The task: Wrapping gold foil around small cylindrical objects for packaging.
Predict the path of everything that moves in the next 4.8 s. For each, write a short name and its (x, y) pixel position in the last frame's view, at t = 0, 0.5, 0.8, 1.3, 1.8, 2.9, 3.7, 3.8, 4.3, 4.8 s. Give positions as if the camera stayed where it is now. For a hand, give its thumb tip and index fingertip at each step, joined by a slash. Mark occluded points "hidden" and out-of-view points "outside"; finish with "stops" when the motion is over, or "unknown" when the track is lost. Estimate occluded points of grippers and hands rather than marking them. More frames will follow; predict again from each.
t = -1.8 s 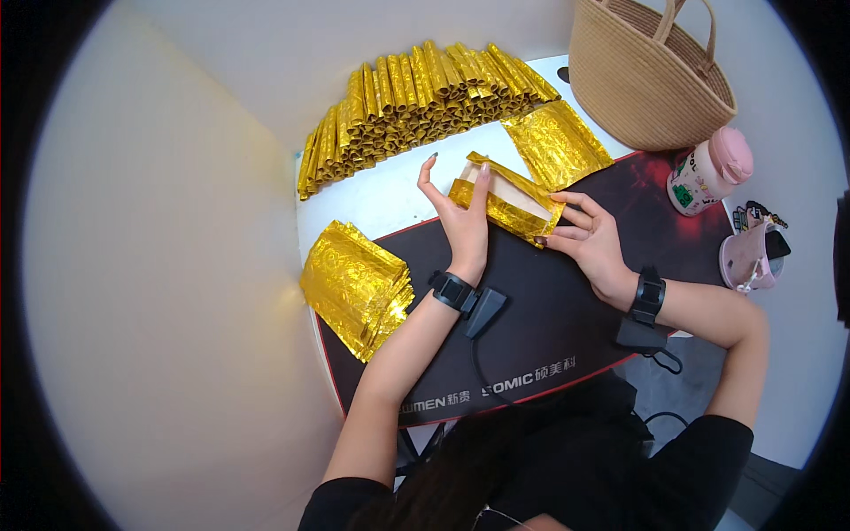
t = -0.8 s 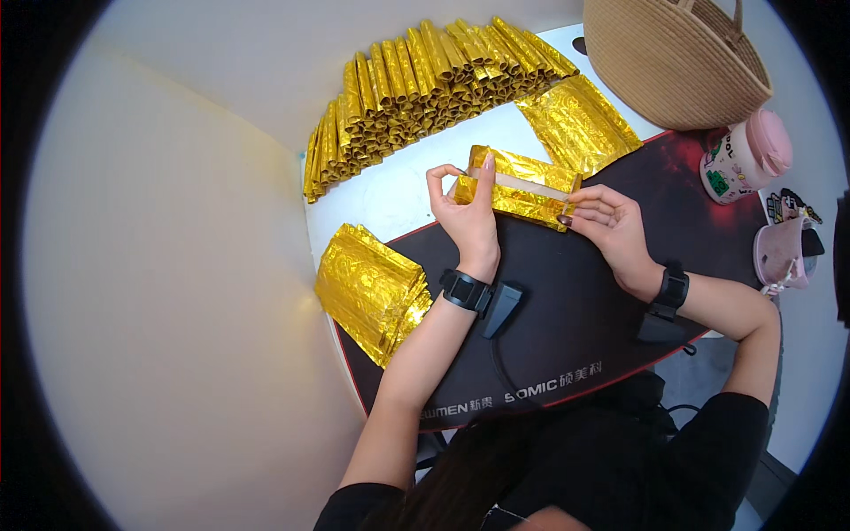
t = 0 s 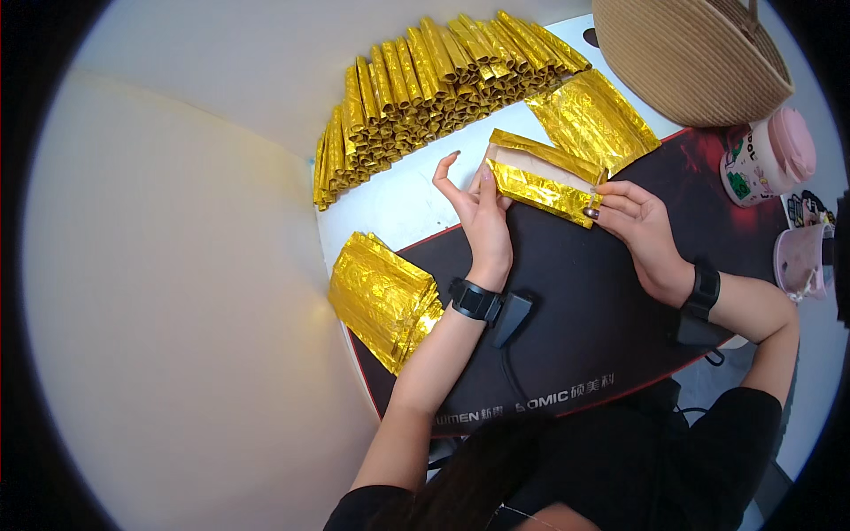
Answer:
gold foil paper sheet: (545, 178) (542, 179) (541, 186) (539, 178) (540, 183) (535, 203) (548, 168) (546, 161) (555, 161) (561, 167)
left hand: (484, 168)/(461, 152) (494, 168)/(498, 148) (501, 170)/(490, 152) (489, 172)/(480, 139) (491, 171)/(496, 151) (498, 171)/(479, 164) (478, 167)/(500, 141) (486, 166)/(503, 137) (516, 177)/(506, 138) (509, 167)/(505, 142)
right hand: (598, 214)/(594, 193) (594, 218)/(591, 200) (592, 219)/(588, 201) (588, 216)/(585, 194) (592, 216)/(586, 196) (581, 238)/(573, 224) (598, 181)/(589, 152) (596, 172)/(587, 152) (601, 171)/(592, 135) (611, 148)/(600, 127)

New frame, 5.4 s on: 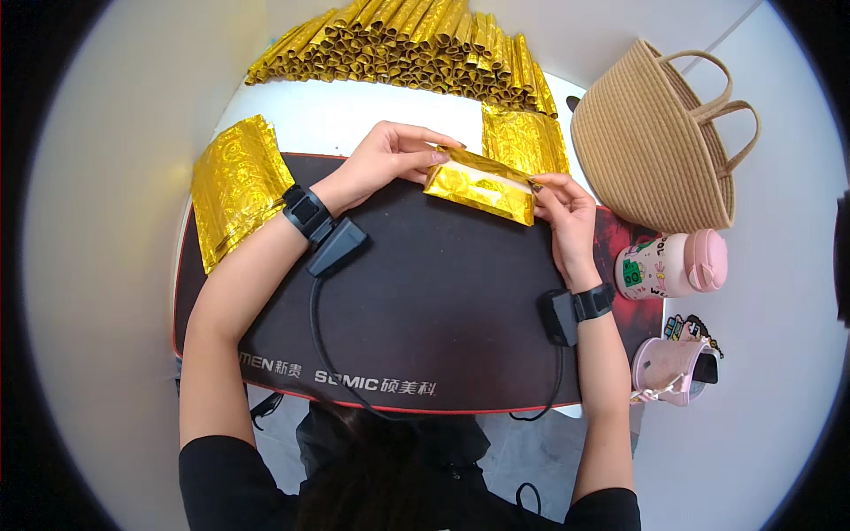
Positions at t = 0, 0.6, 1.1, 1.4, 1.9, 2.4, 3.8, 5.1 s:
left hand: (444, 158)/(459, 138) (435, 152)/(444, 154) (444, 163)/(453, 151) (442, 171)/(451, 164) (452, 169)/(470, 151) (458, 166)/(457, 134) (450, 160)/(466, 157) (453, 182)/(468, 174)
right hand: (540, 188)/(536, 178) (533, 191)/(534, 179) (530, 192)/(534, 182) (531, 189)/(536, 170) (543, 191)/(546, 180) (548, 191)/(548, 179) (533, 195)/(531, 181) (522, 201)/(520, 183)

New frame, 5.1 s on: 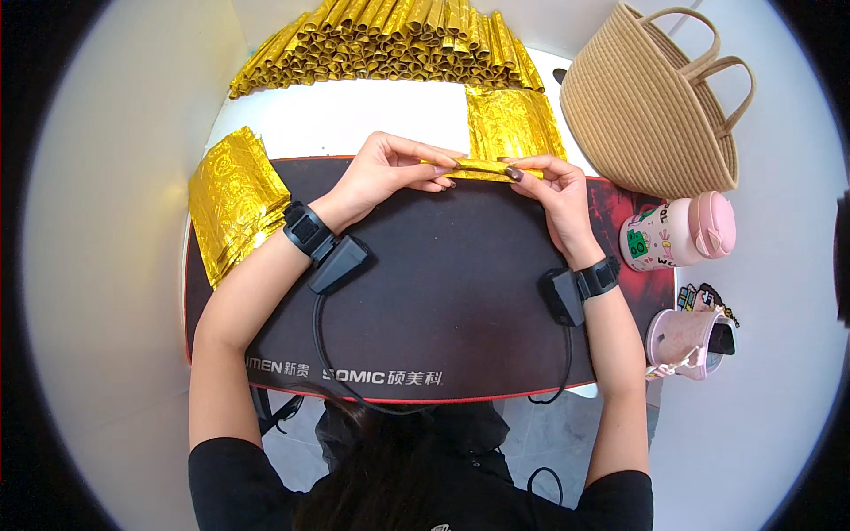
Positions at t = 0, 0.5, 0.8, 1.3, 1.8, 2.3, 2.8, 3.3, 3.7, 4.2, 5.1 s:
gold foil paper sheet: (481, 169) (485, 166) (486, 162) (459, 181) (441, 204) (453, 229) (434, 216) (439, 210) (440, 205) (455, 192) (464, 170)
left hand: (441, 167)/(456, 158) (451, 172)/(460, 155) (456, 177)/(463, 154) (460, 187)/(473, 168) (463, 189)/(474, 199) (458, 190)/(470, 204) (460, 186)/(476, 193) (458, 183)/(478, 172) (462, 189)/(478, 172) (464, 180)/(471, 157) (448, 174)/(451, 170)
right hand: (515, 180)/(511, 161) (520, 177)/(519, 155) (531, 165)/(530, 141) (497, 184)/(501, 151) (489, 194)/(496, 181) (491, 191)/(492, 173) (491, 192)/(487, 188) (501, 177)/(496, 175) (497, 177)/(491, 175) (505, 167)/(501, 169) (508, 165)/(506, 160)

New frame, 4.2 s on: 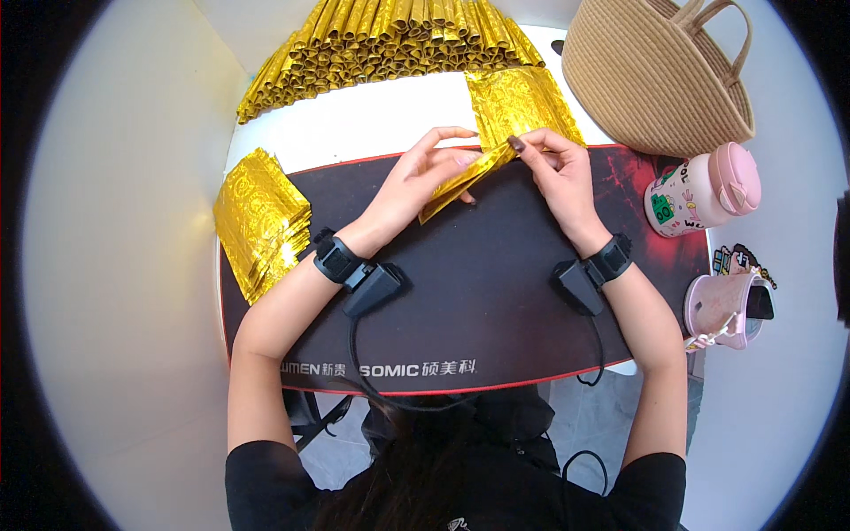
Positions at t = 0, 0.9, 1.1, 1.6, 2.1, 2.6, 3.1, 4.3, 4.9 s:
gold foil paper sheet: (467, 179) (473, 156) (473, 155) (431, 175) (453, 209) (453, 211) (452, 213) (444, 208) (446, 207)
left hand: (473, 166)/(478, 142) (457, 163)/(460, 158) (456, 156)/(450, 154) (430, 130)/(449, 121) (472, 166)/(487, 182) (470, 166)/(493, 174) (478, 172)/(492, 190) (465, 153)/(468, 198) (470, 158)/(476, 194)
right hand: (514, 147)/(511, 149) (516, 144)/(513, 140) (513, 154)/(510, 146) (466, 216)/(464, 204) (496, 173)/(490, 152) (494, 177)/(487, 153) (495, 174)/(496, 165) (490, 179)/(490, 162) (489, 180)/(496, 162)

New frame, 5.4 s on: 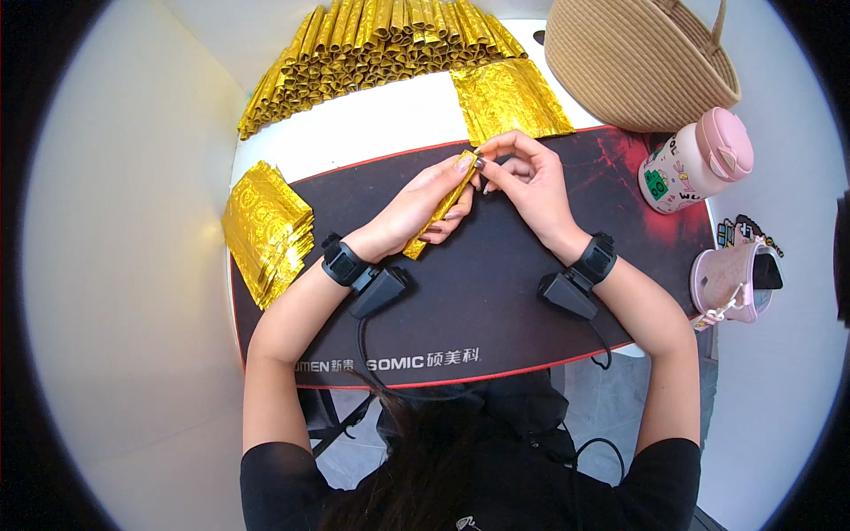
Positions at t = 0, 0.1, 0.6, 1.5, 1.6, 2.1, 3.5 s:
gold foil paper sheet: (444, 204) (443, 205) (441, 202) (439, 203) (442, 201) (439, 205) (459, 124)
right hand: (483, 163)/(482, 153) (483, 163)/(482, 153) (481, 167)/(475, 152) (487, 159)/(486, 143) (485, 161)/(485, 147) (480, 165)/(480, 156) (513, 131)/(511, 131)

